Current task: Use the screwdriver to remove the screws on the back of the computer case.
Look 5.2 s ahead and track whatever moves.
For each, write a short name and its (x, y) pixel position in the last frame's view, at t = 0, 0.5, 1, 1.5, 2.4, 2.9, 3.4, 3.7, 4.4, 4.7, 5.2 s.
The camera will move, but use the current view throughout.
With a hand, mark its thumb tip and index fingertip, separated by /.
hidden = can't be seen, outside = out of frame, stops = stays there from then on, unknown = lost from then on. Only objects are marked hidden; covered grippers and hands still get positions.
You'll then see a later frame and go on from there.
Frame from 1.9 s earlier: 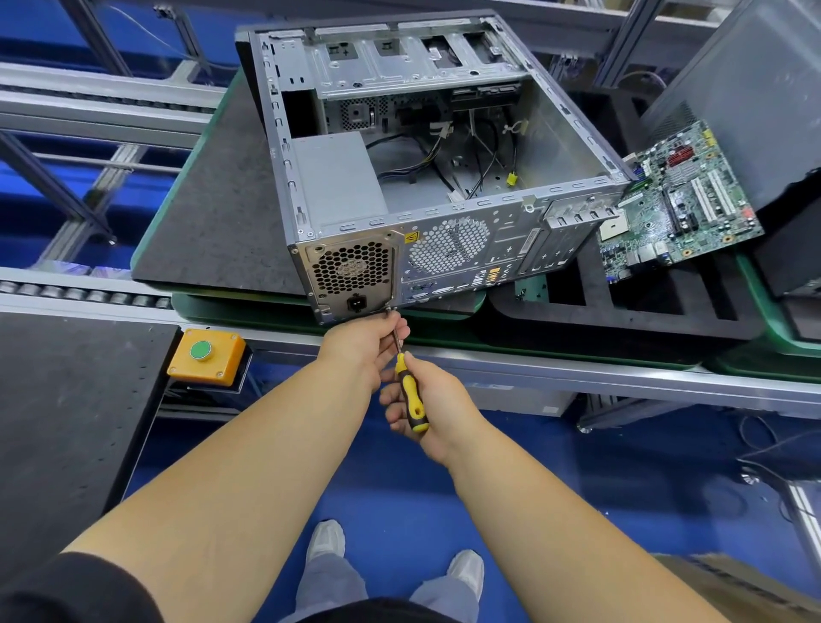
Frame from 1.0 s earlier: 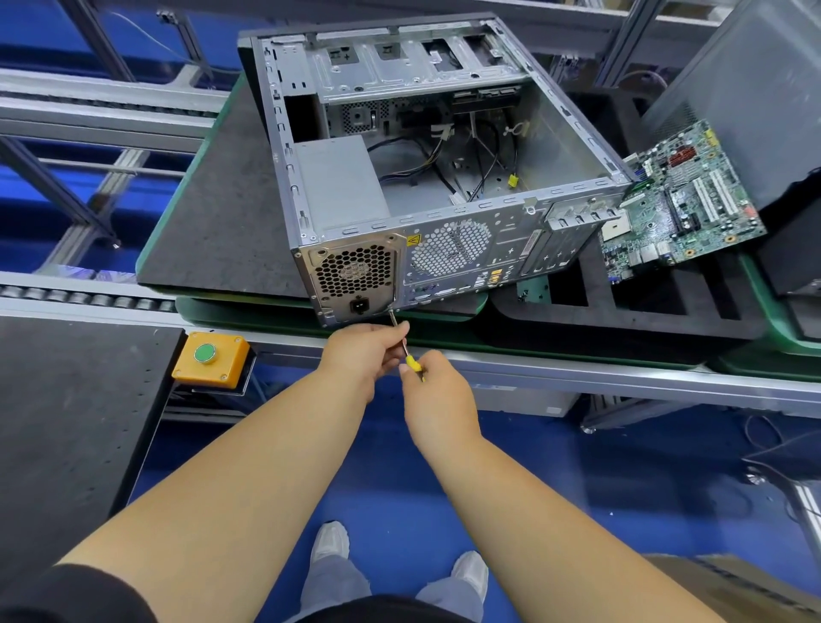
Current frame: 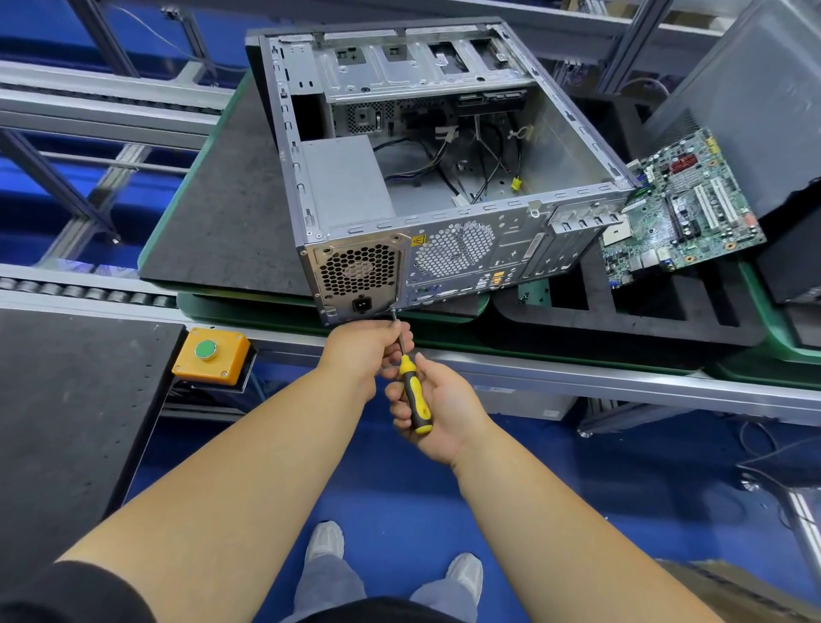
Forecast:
yellow and black screwdriver: (410, 382) (413, 382) (415, 383) (420, 381) (641, 318) (643, 276) (621, 263) (609, 257) (601, 268) stops
left hand: (397, 324)/(407, 326) (397, 325)/(410, 323) (384, 321)/(400, 317) (397, 316)/(406, 320) (604, 299)/(614, 316) (594, 270)/(607, 281) (583, 259)/(613, 255) (583, 245)/(613, 240) (577, 246)/(614, 236) (569, 197)/(599, 182) (429, 226)/(386, 151)
right hand: (413, 357)/(383, 377) (412, 357)/(386, 377) (412, 360)/(397, 381) (416, 367)/(404, 387) (605, 316)/(604, 306) (609, 270)/(614, 276) (620, 264)/(616, 262) (604, 248)/(611, 258) (614, 240)/(618, 253) (670, 140)/(653, 144) (476, 198)/(487, 203)

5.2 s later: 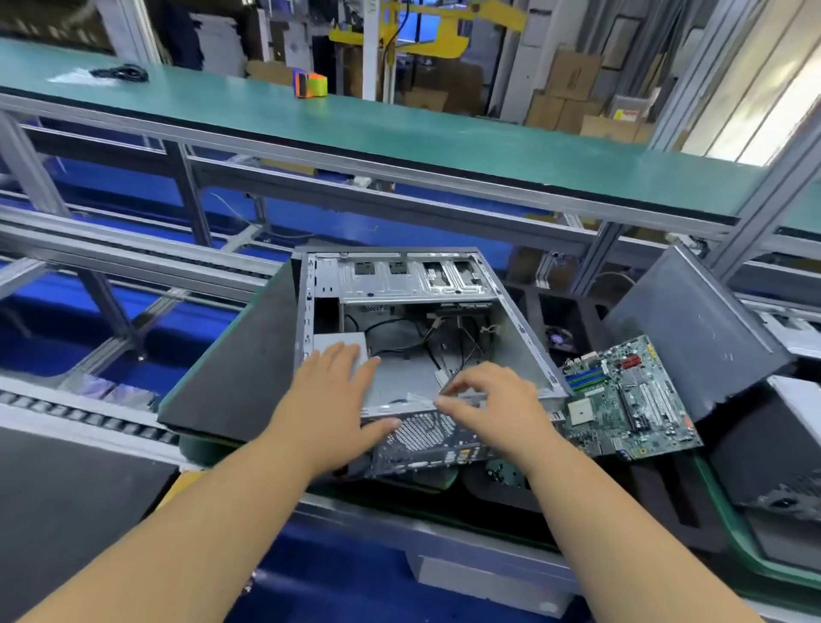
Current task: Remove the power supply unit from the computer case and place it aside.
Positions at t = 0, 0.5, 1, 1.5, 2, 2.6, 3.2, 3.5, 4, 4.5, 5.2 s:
open metal computer case: (417, 353) (403, 343) (401, 325) (399, 305) stops
gray power supply unit: (340, 353) (340, 353) (340, 353) (340, 353) (340, 353) (305, 280) (305, 279) (309, 280) (312, 276) (308, 270) (315, 274)
left hand: (397, 417)/(375, 351) (365, 398)/(359, 338) (346, 358)/(350, 314) (340, 323)/(349, 285) (334, 316)/(341, 267) (296, 330)/(308, 268) (290, 323)/(305, 266) (285, 322)/(305, 266) (287, 319)/(306, 268) (302, 276)/(299, 242) (327, 278)/(300, 245)
right hand: (434, 399)/(448, 398) (385, 394)/(407, 393) (364, 354)/(390, 361) (355, 317)/(379, 335) (350, 294)/(368, 318) (311, 289)/(342, 261) (314, 283)/(340, 258) (317, 288)/(338, 263) (318, 280)/(343, 260) (318, 266)/(347, 260) (331, 273)/(339, 266)

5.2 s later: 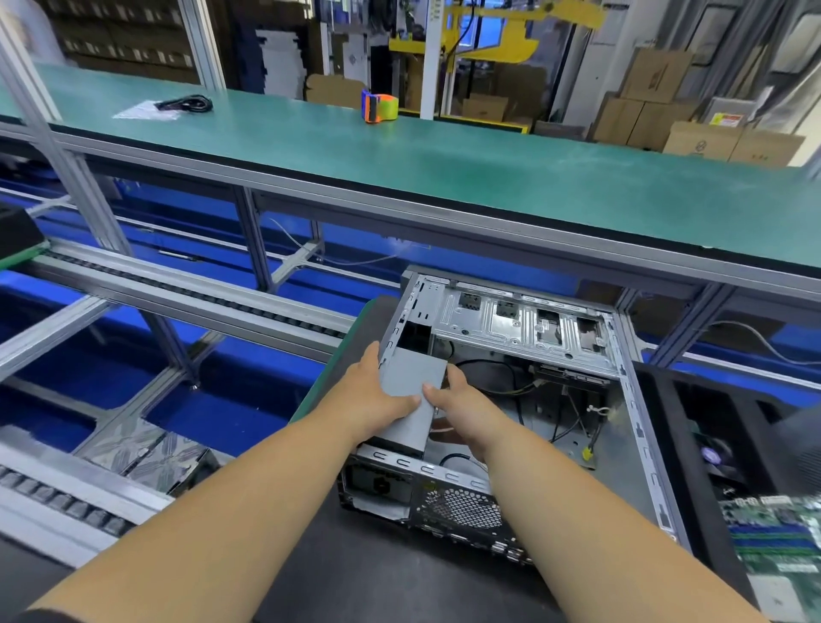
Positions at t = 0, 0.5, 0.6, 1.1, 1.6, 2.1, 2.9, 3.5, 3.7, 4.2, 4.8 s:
left hand: (419, 396)/(381, 339) (429, 403)/(375, 337) (430, 404)/(375, 337) (409, 388)/(387, 351) (388, 461)/(386, 367) (366, 458)/(380, 371) (367, 459)/(379, 379) (402, 408)/(371, 356) (408, 409)/(379, 365) (412, 412)/(382, 369) (411, 399)/(372, 362)
right hand: (423, 385)/(430, 366) (429, 393)/(434, 371) (429, 393)/(434, 371) (420, 380)/(434, 358) (406, 346)/(406, 363) (404, 345)/(405, 366) (407, 342)/(411, 365) (407, 343)/(415, 355) (406, 345)/(416, 362) (408, 342)/(419, 370) (384, 328)/(402, 360)

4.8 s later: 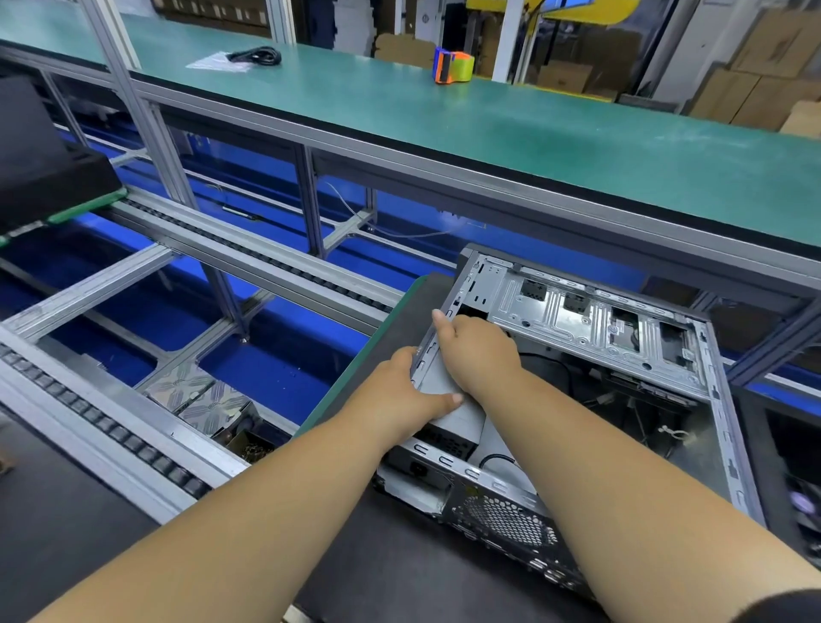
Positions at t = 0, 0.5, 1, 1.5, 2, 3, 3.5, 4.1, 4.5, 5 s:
gray power supply unit: (449, 396) (452, 397) (449, 394) (453, 400) (460, 406) (479, 408) (476, 401) (514, 403) (556, 406) (597, 407)
left hand: (460, 392)/(419, 345) (450, 440)/(442, 325) (456, 433)/(425, 331) (449, 401)/(426, 329) (456, 409)/(425, 332) (479, 427)/(428, 330) (465, 429)/(428, 334) (440, 362)/(426, 317) (469, 343)/(465, 355) (571, 338)/(570, 378)
right hand: (437, 310)/(452, 347) (446, 315)/(457, 349) (436, 328)/(462, 349) (436, 332)/(471, 355) (438, 336)/(477, 357) (431, 368)/(506, 338) (431, 372)/(500, 349) (547, 352)/(557, 372) (629, 358)/(614, 403) (704, 405)/(631, 372)

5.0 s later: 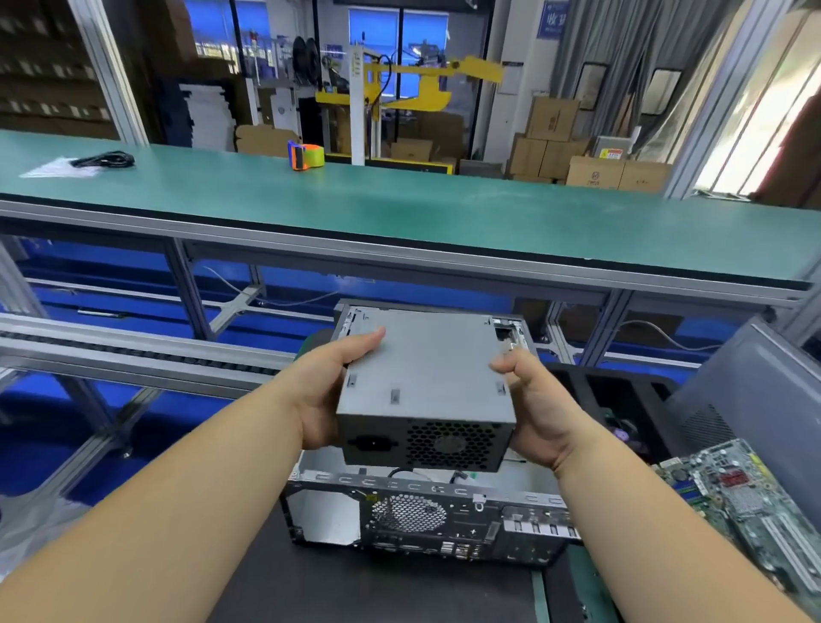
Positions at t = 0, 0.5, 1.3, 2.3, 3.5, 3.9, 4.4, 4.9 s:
gray power supply unit: (427, 389) (450, 375) (489, 390) (571, 396) (646, 404) (595, 398) (574, 401) (559, 397)
left hand: (393, 345)/(405, 374) (466, 391)/(445, 299) (489, 410)/(480, 303) (567, 400)/(561, 319) (609, 387)/(599, 355) (591, 389)/(584, 360) (571, 408)/(563, 363) (564, 410)/(562, 368)
right hand: (485, 368)/(450, 361) (549, 381)/(518, 346) (552, 341)/(546, 350) (642, 406)/(610, 315) (642, 374)/(664, 346) (598, 363)/(648, 361) (561, 379)/(610, 370) (537, 395)/(592, 385)

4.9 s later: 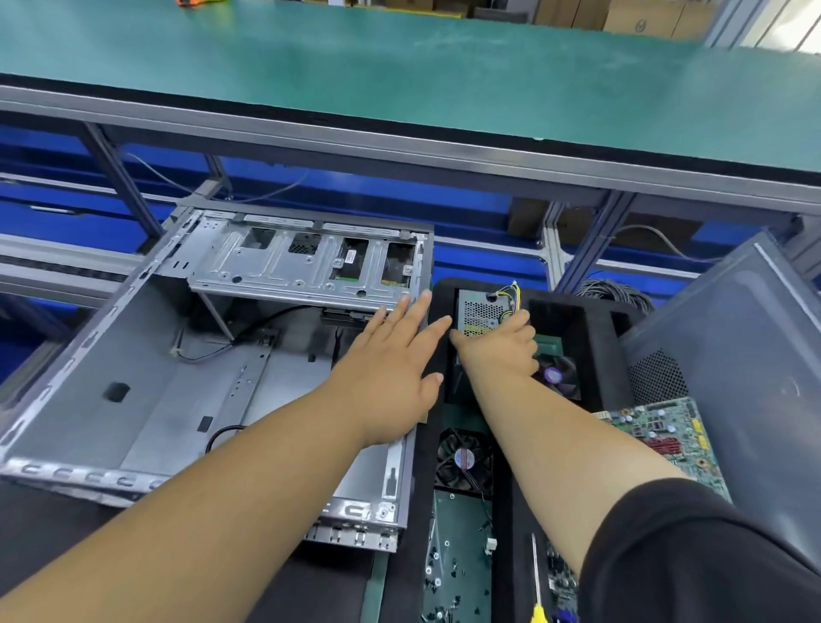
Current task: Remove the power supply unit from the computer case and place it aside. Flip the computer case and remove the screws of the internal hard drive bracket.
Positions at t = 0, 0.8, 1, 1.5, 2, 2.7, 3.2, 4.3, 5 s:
open metal computer case: (244, 372) (244, 372) (244, 372) (255, 389) (204, 397) (172, 422) (202, 424) (148, 417) (134, 435)
gray power supply unit: (481, 331) (472, 352) stops
left hand: (437, 367)/(447, 308) (387, 366)/(376, 307) (315, 373)/(305, 313) (101, 403)/(71, 337) (65, 394)/(52, 323) (69, 436)/outside (101, 478)/outside (10, 390)/outside (102, 534)/(106, 542)
right hand: (450, 330)/(523, 318) (505, 275)/(519, 263) (432, 294)/(453, 272) (404, 392)/(422, 314) (362, 429)/(390, 342) (352, 339)/(372, 315) (356, 341)/(361, 317) (275, 432)/(303, 431) (363, 429)/(357, 412)

